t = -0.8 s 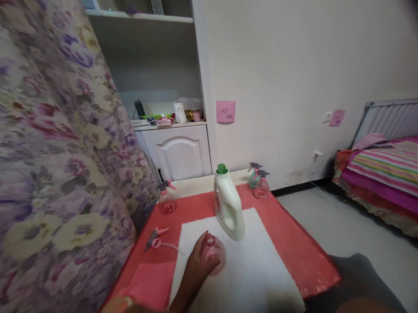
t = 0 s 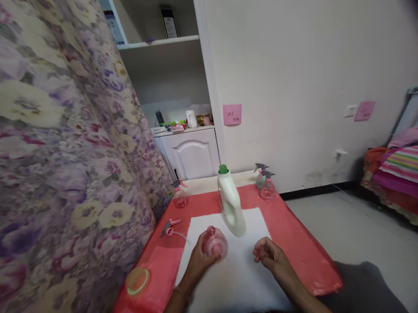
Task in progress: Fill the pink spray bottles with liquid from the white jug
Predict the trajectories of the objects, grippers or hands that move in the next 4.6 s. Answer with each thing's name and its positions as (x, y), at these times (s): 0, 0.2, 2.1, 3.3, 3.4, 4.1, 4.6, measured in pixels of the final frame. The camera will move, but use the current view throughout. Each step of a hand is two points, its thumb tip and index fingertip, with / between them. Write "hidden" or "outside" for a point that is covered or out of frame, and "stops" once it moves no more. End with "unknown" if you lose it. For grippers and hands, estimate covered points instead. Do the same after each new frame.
clear pink bottle: (214, 243) (221, 245) (228, 258) stops
grey and pink spray head with tube: (169, 228) (169, 228) (170, 228) (217, 225) (221, 229) stops
left hand: (221, 253)/(212, 230) (227, 258)/(219, 234) (177, 227)/(175, 226) (226, 235)/(224, 232) (228, 239)/(227, 234) (226, 241)/(226, 235) (224, 243)/(226, 233)
right hand: (262, 260)/(258, 252) (259, 266)/(255, 254) (234, 271)/(232, 243) (236, 271)/(234, 241) (236, 271)/(234, 242) (236, 271)/(235, 239) (229, 244)/(224, 234)

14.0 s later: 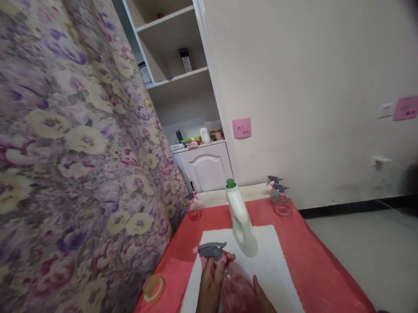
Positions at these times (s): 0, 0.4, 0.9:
right hand: (239, 272)/(222, 272) (230, 280)/(224, 267) (248, 272)/(233, 271)

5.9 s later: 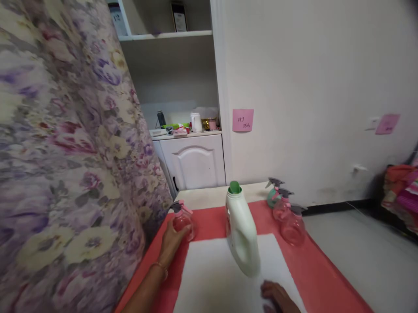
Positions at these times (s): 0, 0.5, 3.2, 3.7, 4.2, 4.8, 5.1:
clear pink bottle: (191, 246) outside outside outside outside outside outside
grey and pink spray head with tube: (188, 226) (214, 280) outside (252, 311) (249, 301) (240, 300) (246, 302)

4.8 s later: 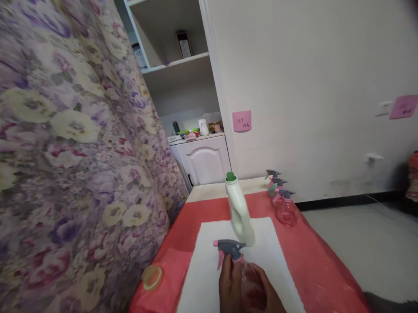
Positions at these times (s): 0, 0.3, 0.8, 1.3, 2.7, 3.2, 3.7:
clear pink bottle: (251, 287) (252, 290) (248, 285) (251, 282) hidden hidden (240, 276)
grey and pink spray head with tube: (229, 249) (231, 247) (215, 243) (211, 241) (176, 235) stops
left hand: (237, 264)/(232, 253) (239, 265)/(238, 255) (227, 250)/(228, 242) (224, 248)/(223, 237) (178, 231)/(179, 229) unknown
right hand: outside/(247, 265) outside/(245, 266) (251, 311)/(251, 264) (256, 305)/(254, 261) unknown

